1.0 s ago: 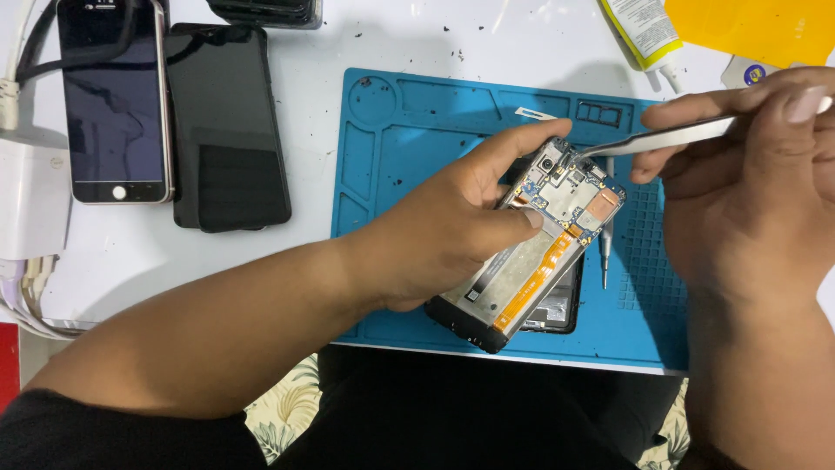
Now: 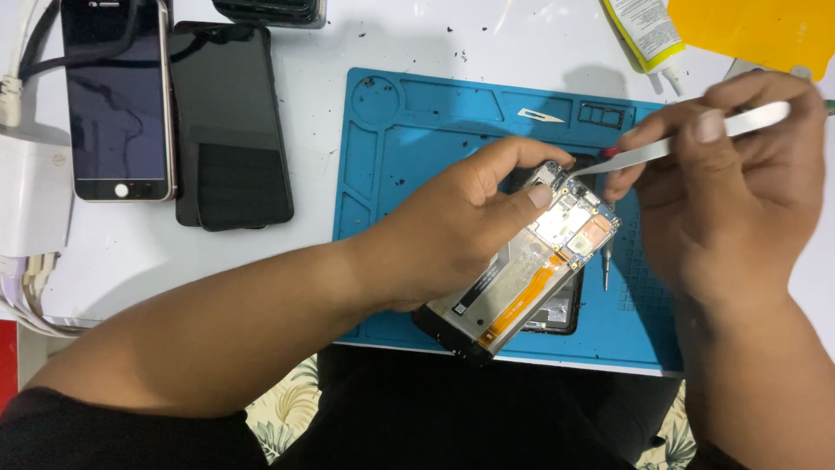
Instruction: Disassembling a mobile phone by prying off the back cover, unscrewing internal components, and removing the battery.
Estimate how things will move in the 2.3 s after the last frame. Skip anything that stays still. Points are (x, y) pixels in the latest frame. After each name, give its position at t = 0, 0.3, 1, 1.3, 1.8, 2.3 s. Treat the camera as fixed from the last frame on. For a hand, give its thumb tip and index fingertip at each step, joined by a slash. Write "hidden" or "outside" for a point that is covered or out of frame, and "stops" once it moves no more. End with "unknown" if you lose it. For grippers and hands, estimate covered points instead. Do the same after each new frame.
opened phone chassis with circuit board and orange flex cable: (518, 262) (517, 263) (516, 264) (516, 261) (515, 258) (505, 228)
curved metal tweezers: (676, 144) (688, 156) (648, 145) (654, 140) (654, 141) (689, 132)
left hand: (550, 194)/(574, 170) (547, 192)/(570, 171) (547, 192)/(570, 169) (547, 192)/(568, 168) (544, 186)/(563, 163) (501, 118)/(528, 120)
right hand: (695, 114)/(718, 109) (710, 134)/(723, 122) (664, 109)/(679, 108) (670, 107)/(685, 101) (662, 113)/(691, 106) (716, 98)/(738, 99)

